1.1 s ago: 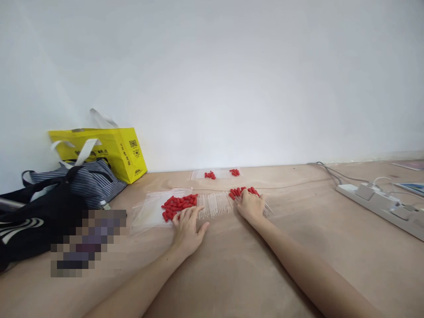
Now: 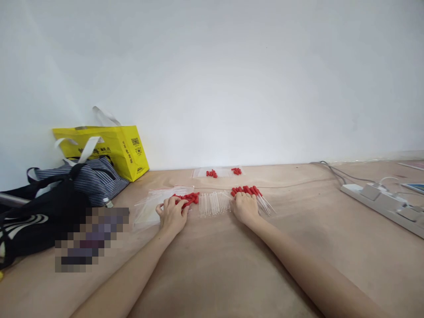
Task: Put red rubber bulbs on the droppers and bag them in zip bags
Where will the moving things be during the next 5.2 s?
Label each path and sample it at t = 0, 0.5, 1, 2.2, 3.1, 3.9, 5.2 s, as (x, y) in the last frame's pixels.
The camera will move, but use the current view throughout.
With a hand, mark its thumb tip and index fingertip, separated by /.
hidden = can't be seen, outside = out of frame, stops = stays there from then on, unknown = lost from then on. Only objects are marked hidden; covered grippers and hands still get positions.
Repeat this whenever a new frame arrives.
red rubber bulb: (186, 204) (212, 227) (213, 223) (213, 229) (216, 230) (235, 193) hidden
clear glass dropper tube: hidden (233, 227) (232, 222) (226, 228) (226, 230) (242, 202) hidden
left hand: (186, 205)/(187, 203) (209, 230)/(214, 229) (214, 224)/(217, 226) (217, 229)/(220, 231) (220, 232)/(222, 234) (194, 210)/(189, 199) (204, 209)/(203, 210)
right hand: (237, 200)/(237, 201) (242, 227)/(244, 226) (237, 221)/(237, 225) (234, 227)/(231, 231) (230, 228)/(227, 234) (251, 198)/(248, 197) (230, 199)/(231, 202)

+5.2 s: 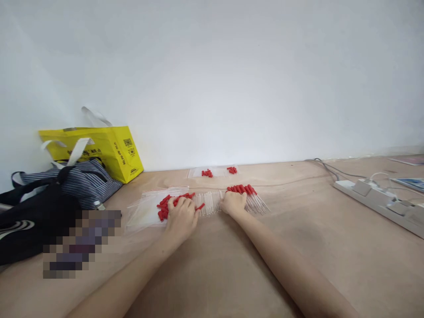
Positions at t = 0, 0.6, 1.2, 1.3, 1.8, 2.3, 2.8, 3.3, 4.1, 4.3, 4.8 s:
red rubber bulb: (200, 207) (209, 228) (208, 225) (208, 225) (210, 232) (210, 234) (212, 231) (229, 193) hidden hidden hidden
clear glass dropper tube: hidden (232, 215) (221, 227) (220, 227) (222, 232) (222, 233) (220, 231) hidden hidden hidden hidden
red rubber bulb: hidden hidden hidden hidden hidden hidden hidden hidden (192, 194) (193, 193) (207, 233)
left hand: (198, 210)/(197, 211) (209, 229)/(212, 230) (210, 226)/(213, 228) (210, 226)/(213, 228) (213, 233)/(215, 236) (214, 235)/(217, 238) (212, 230)/(218, 229) (197, 219)/(197, 209) (193, 194)/(189, 195) (192, 192)/(190, 194) (204, 235)/(206, 237)
right hand: (225, 199)/(226, 202) (240, 221)/(232, 219) (229, 233)/(222, 234) (226, 234)/(222, 236) (231, 231)/(225, 235) (227, 233)/(223, 239) (225, 232)/(223, 235) (235, 196)/(235, 196) (227, 198)/(230, 202) (227, 198)/(229, 202) (233, 209)/(232, 212)

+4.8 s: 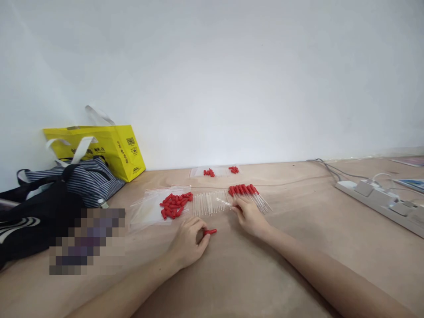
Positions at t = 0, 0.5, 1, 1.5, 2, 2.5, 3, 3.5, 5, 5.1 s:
red rubber bulb: (210, 231) (208, 224) (207, 223) (210, 234) (211, 235) (213, 223) (232, 192) hidden hidden hidden
clear glass dropper tube: (225, 203) (227, 221) (221, 225) (224, 233) (223, 234) (225, 226) hidden hidden hidden hidden
left hand: (207, 234)/(209, 235) (211, 225)/(214, 226) (210, 224)/(212, 226) (216, 236)/(216, 238) (217, 237)/(217, 239) (212, 228)/(217, 218) (203, 221)/(205, 214) (191, 207)/(191, 205) (212, 228)/(214, 229) (212, 228)/(213, 229)
right hand: (235, 208)/(234, 211) (237, 226)/(234, 231) (229, 229)/(223, 231) (234, 232)/(228, 236) (230, 232)/(226, 239) (231, 227)/(230, 229) (237, 195)/(238, 196) (231, 197)/(232, 199) (235, 229)/(229, 232) (234, 230)/(228, 232)

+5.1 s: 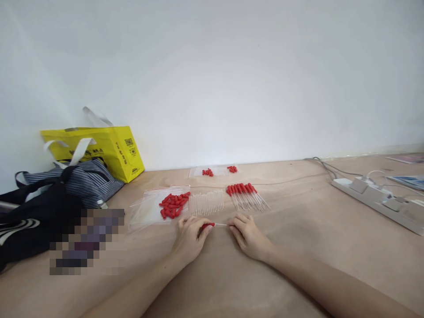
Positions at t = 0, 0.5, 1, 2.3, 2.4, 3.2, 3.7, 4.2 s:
red rubber bulb: (209, 224) (208, 224) (209, 231) (227, 192) (227, 191) hidden hidden hidden
red rubber bulb: hidden hidden hidden hidden hidden hidden (193, 191) (200, 220)
clear glass dropper tube: hidden hidden hidden hidden hidden hidden (229, 200) (233, 218)
left hand: (211, 226)/(212, 227) (211, 225)/(212, 226) (212, 232)/(213, 234) (196, 217)/(195, 207) (197, 218)/(197, 211) (186, 193)/(184, 195) (192, 194)/(192, 193) (203, 222)/(202, 223)
right hand: (233, 228)/(227, 231) (231, 228)/(226, 231) (233, 233)/(225, 236) (229, 199)/(229, 198) (229, 200)/(228, 198) (223, 198)/(224, 200) (231, 203)/(230, 204) (242, 221)/(239, 223)

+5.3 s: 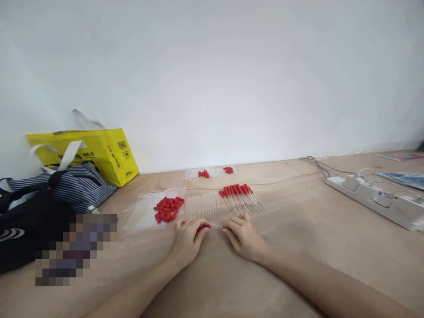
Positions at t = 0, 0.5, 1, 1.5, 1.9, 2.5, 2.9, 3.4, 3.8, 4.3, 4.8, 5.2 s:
red rubber bulb: (204, 226) (203, 232) (205, 236) (205, 231) (205, 230) (221, 193) (219, 194) hidden hidden hidden hidden hidden
clear glass dropper tube: hidden hidden hidden hidden hidden hidden hidden hidden (226, 207) (225, 228) (220, 232) (217, 232)
left hand: (207, 228)/(209, 229) (210, 232)/(212, 234) (213, 236)/(215, 238) (208, 231)/(211, 231) (208, 233)/(211, 231) (180, 213)/(178, 203) (174, 206)/(174, 203) (177, 197)/(175, 201) (199, 229)/(201, 230) (209, 235)/(212, 235) (207, 231)/(209, 232) (206, 230)/(208, 231)
right hand: (227, 229)/(222, 232) (230, 232)/(223, 238) (223, 234)/(218, 238) (222, 229)/(219, 234) (221, 229)/(218, 234) (223, 202)/(223, 201) (219, 201)/(221, 202) (217, 202)/(218, 203) (231, 210)/(229, 211) (237, 232)/(226, 232) (228, 235)/(221, 238) (227, 239)/(221, 240)

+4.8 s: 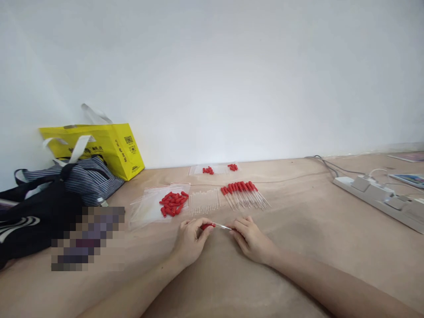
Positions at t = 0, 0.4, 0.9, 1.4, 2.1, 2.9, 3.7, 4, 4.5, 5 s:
red rubber bulb: (209, 225) (207, 224) (208, 229) (210, 233) (224, 197) hidden hidden hidden hidden hidden
clear glass dropper tube: (225, 227) (222, 227) (222, 231) (222, 232) (232, 204) hidden hidden hidden hidden hidden
red rubber bulb: hidden hidden hidden hidden hidden hidden (194, 198) (209, 225) (206, 223) (209, 222)
clear glass dropper tube: hidden hidden hidden hidden hidden hidden (224, 203) (232, 223) (227, 222) (223, 222)
left hand: (212, 226)/(214, 227) (210, 224)/(212, 226) (211, 230)/(213, 230) (216, 235)/(217, 234) (202, 220)/(197, 200) (184, 193)/(188, 195) (195, 200)/(197, 200) (211, 228)/(212, 229) (208, 223)/(211, 225) (210, 223)/(214, 223)
right hand: (233, 231)/(225, 233) (231, 234)/(225, 235) (233, 233)/(226, 236) (231, 232)/(226, 238) (234, 208)/(230, 205) (224, 195)/(225, 198) (227, 205)/(228, 205) (243, 223)/(244, 225) (236, 220)/(236, 223) (231, 223)/(230, 229)

